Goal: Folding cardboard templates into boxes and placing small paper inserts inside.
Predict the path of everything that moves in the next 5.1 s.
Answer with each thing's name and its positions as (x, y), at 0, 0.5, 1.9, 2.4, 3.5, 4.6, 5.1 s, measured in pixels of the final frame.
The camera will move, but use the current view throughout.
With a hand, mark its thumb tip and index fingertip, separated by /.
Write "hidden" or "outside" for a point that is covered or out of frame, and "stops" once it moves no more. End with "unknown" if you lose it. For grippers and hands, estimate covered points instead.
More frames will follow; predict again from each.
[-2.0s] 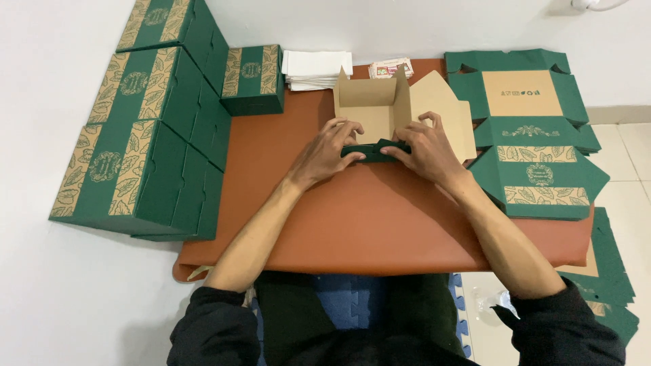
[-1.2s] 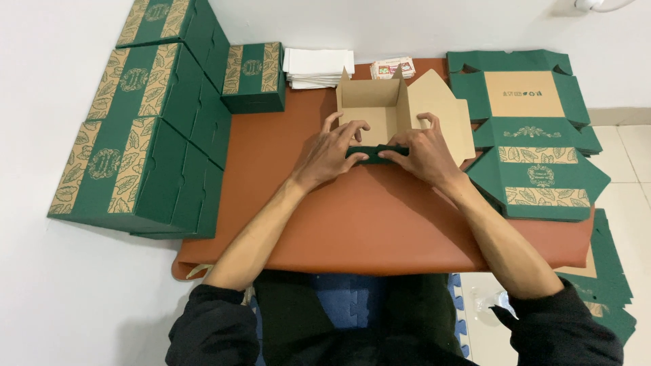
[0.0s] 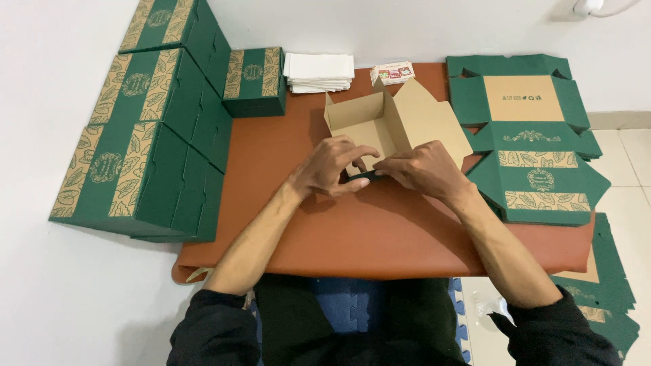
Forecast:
green cardboard box with brown interior: (370, 136) (367, 136) (379, 175) (366, 155) (361, 142) (365, 137) (364, 136)
left hand: (366, 181)/(379, 154) (371, 176)/(356, 176) (344, 234)/(370, 194) (348, 176)/(349, 171) (360, 175)/(361, 162) (340, 181)/(358, 176) (356, 157)/(336, 162)
right hand: (385, 168)/(386, 170) (383, 167)/(384, 169) (403, 151)/(396, 147) (392, 178)/(388, 154) (380, 161)/(394, 162) (388, 154)/(400, 149) (388, 155)/(403, 151)

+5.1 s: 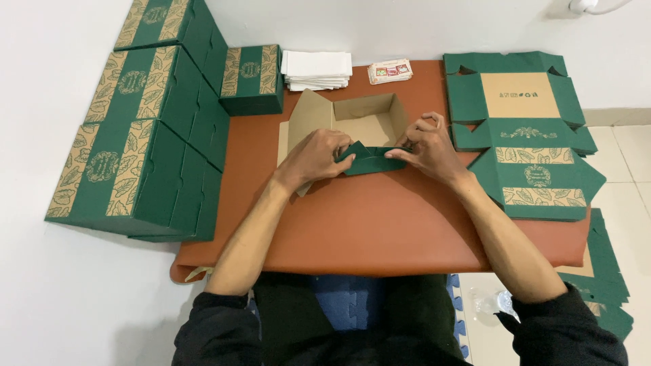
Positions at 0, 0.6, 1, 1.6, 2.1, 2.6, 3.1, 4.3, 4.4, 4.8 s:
green cardboard box with brown interior: (363, 134) (365, 135) (364, 134) (364, 138) (383, 162) (379, 162) stops
left hand: (356, 155)/(336, 160) (355, 159)/(343, 158) (356, 167)/(358, 156) (363, 166)/(362, 162) (349, 180)/(355, 187) (340, 152)/(346, 163) (334, 138)/(344, 145) (334, 135)/(342, 144) (333, 133)/(343, 142) (354, 115)/(357, 103)
right hand: (388, 153)/(403, 149) (389, 157)/(400, 150) (387, 157)/(398, 151) (380, 166)/(392, 160) (443, 131)/(414, 134) (408, 132)/(407, 134) (414, 122)/(413, 119) (415, 119)/(407, 122) stops

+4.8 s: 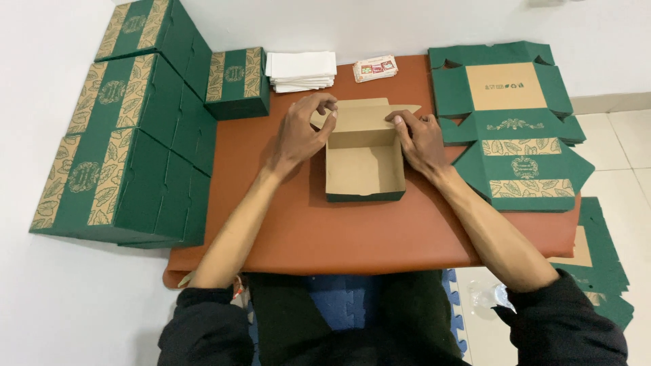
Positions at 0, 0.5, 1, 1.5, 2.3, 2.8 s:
small pink printed card: (375, 67) (375, 67) (382, 71) (376, 111) (360, 169) (360, 169)
white folded paper napkin: (301, 64) (301, 64) (301, 64) (301, 64) (305, 62) (311, 53)
left hand: (334, 115)/(336, 103) (368, 83)/(368, 75) (363, 74)/(365, 77) (358, 124)/(357, 124) (293, 74)/(296, 78) (300, 61)/(301, 56)

